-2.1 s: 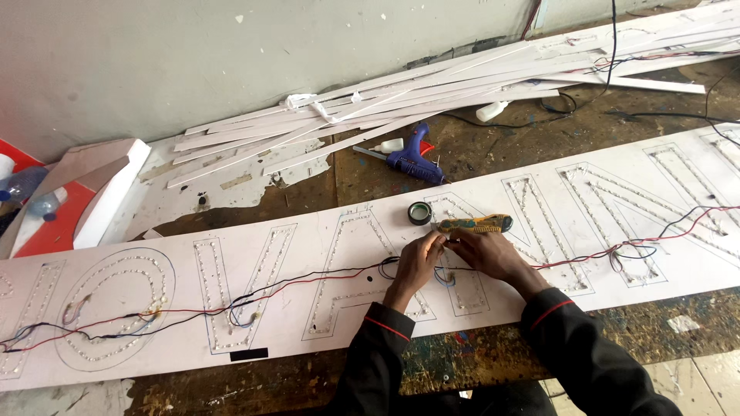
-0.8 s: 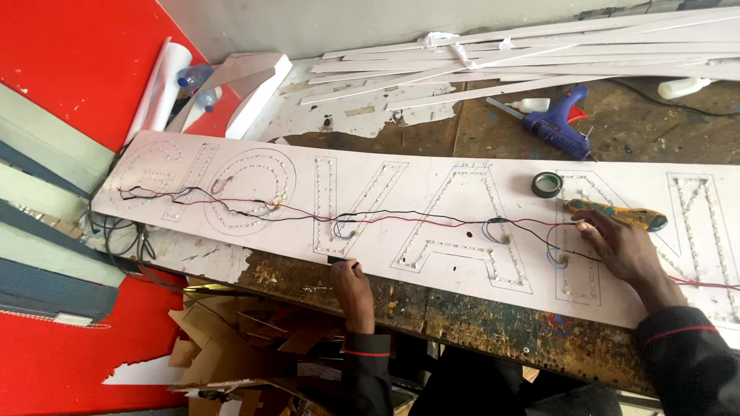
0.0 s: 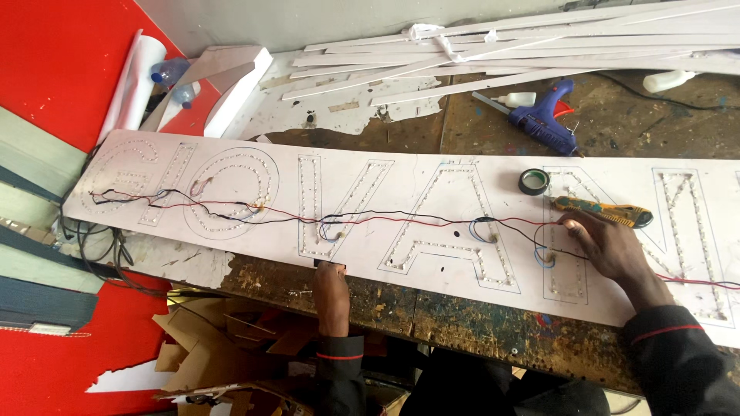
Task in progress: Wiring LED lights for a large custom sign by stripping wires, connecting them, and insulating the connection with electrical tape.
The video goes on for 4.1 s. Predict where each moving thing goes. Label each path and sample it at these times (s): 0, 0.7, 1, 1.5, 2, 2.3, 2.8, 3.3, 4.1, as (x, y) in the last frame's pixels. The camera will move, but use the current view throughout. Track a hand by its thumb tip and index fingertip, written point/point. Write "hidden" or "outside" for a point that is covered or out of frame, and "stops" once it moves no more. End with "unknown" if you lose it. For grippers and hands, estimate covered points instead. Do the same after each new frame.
strip of black electrical tape: (328, 263) (329, 262) (329, 262) (330, 264) (330, 264) (329, 264) (330, 263) (315, 257) (408, 239)
left hand: (339, 274)/(342, 267) (340, 271)/(342, 265) (341, 273)/(344, 272) (341, 271)/(342, 270) (346, 274)/(345, 269) (345, 273)/(344, 278) (334, 278)/(335, 266) (307, 256)/(309, 251) (397, 229)/(399, 224)
right hand: (569, 224)/(565, 218) (571, 221)/(564, 218) (571, 224)/(564, 218) (571, 224)/(564, 218) (568, 223)/(562, 216) (569, 223)/(561, 221) (574, 219)/(565, 222) (581, 213)/(572, 225) (578, 213)/(566, 211)

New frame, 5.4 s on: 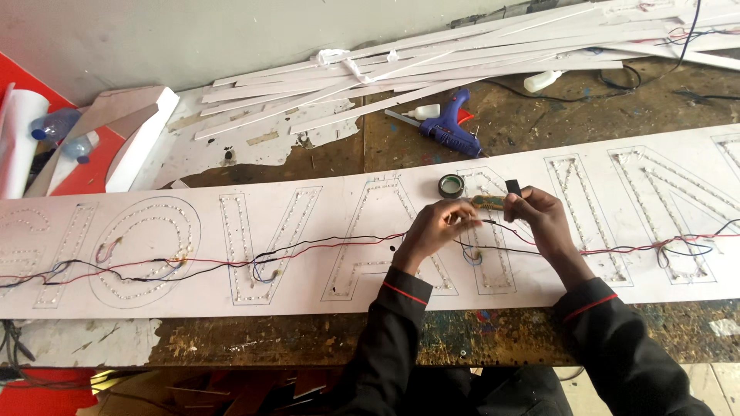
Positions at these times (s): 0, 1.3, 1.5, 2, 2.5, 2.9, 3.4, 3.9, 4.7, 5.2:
strip of black electrical tape: (513, 190) (467, 236) (476, 240) (469, 231) (467, 235) (474, 231) (473, 233) (477, 224) (474, 227) (475, 230)
red and black wiring: (476, 221) (467, 230) (470, 232) (468, 227) (466, 232) (473, 228) stops
left hand: (476, 213)/(476, 209) (480, 223)/(479, 220) (481, 223)/(478, 222) (479, 223)/(479, 223) (477, 233)/(476, 231) (482, 235)/(468, 233) (469, 230)/(469, 236) (469, 229)/(467, 229) stops
right hand: (506, 195)/(508, 205) (469, 247)/(470, 253) (474, 253)/(470, 252) (478, 229)/(467, 238) (474, 246)/(467, 252) (481, 223)/(472, 231) (474, 246)/(478, 254) (476, 233)/(475, 236) (473, 236)/(473, 233) (472, 238)/(470, 242)

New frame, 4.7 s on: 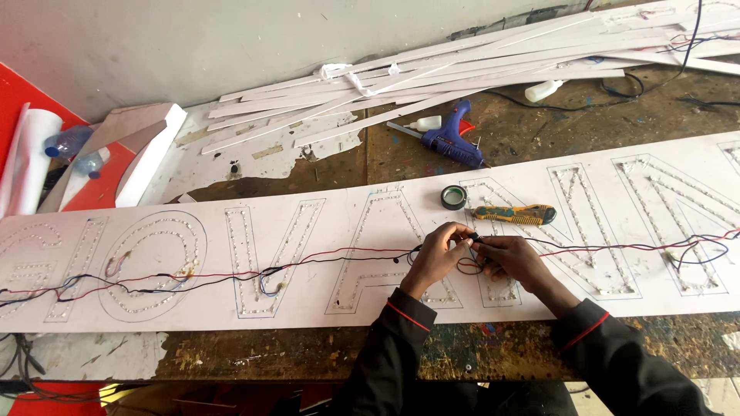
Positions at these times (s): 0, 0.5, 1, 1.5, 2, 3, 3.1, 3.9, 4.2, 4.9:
strip of black electrical tape: (475, 238) (476, 240) (475, 240) (477, 254) (473, 250) (481, 234) (482, 236) (475, 230) (476, 230) (480, 245)
right hand: (474, 246)/(475, 243) (474, 248)/(472, 252) (473, 253)/(476, 258) (488, 235)/(492, 246) (480, 252)/(467, 251) (484, 230)/(484, 223) (481, 228)/(481, 222) (474, 225)/(477, 222) (479, 223)/(476, 218) (489, 250)/(473, 237)

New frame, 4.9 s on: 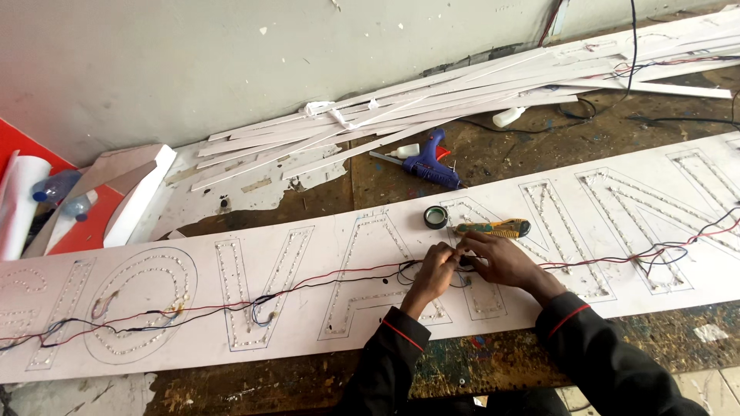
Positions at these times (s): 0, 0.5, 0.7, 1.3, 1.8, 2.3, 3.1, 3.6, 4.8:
strip of black electrical tape: (466, 260) (463, 255) (464, 251) (465, 248) (469, 247) (468, 245) (466, 251) (468, 259) (464, 253)
right hand: (475, 263)/(458, 252) (462, 259)/(462, 256) (469, 248)/(464, 250) (469, 244)/(466, 241) (468, 244)/(468, 239) (471, 245)/(467, 238) (467, 242)/(466, 231) (479, 262)/(465, 250) (467, 253)/(466, 251)

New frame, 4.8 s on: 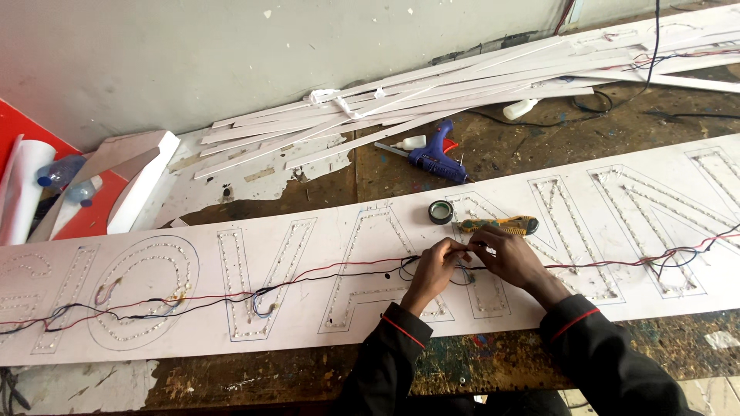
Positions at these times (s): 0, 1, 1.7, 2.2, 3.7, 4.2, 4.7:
left hand: (463, 250)/(468, 249) (465, 254)/(459, 237) (468, 255)/(465, 252) (466, 255)/(464, 252) (461, 252)/(469, 250) (462, 248)/(468, 253) (464, 248)/(475, 251)
right hand: (471, 248)/(469, 246) (482, 239)/(481, 240) (466, 244)/(470, 239) (466, 241)/(477, 244) (483, 258)/(468, 240) (475, 254)/(469, 249) (467, 246)/(472, 248)

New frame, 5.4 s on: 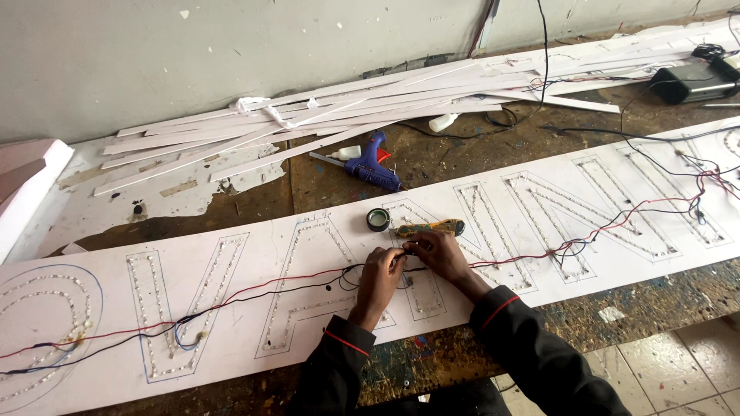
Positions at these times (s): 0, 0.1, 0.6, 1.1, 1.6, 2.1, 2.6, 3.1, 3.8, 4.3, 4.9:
strip of black electrical tape: (408, 247) (409, 246) (408, 249) (406, 263) (397, 251) (402, 250) (403, 252) stops
right hand: (402, 245)/(406, 240) (403, 245)/(406, 241) (406, 240)/(408, 237) (412, 262)/(405, 252) (401, 259)/(403, 258) (404, 247)/(409, 251) (403, 245)/(405, 249) (404, 248)/(406, 249) (406, 258)/(406, 247) (410, 262)/(409, 253) (412, 257)/(413, 255)

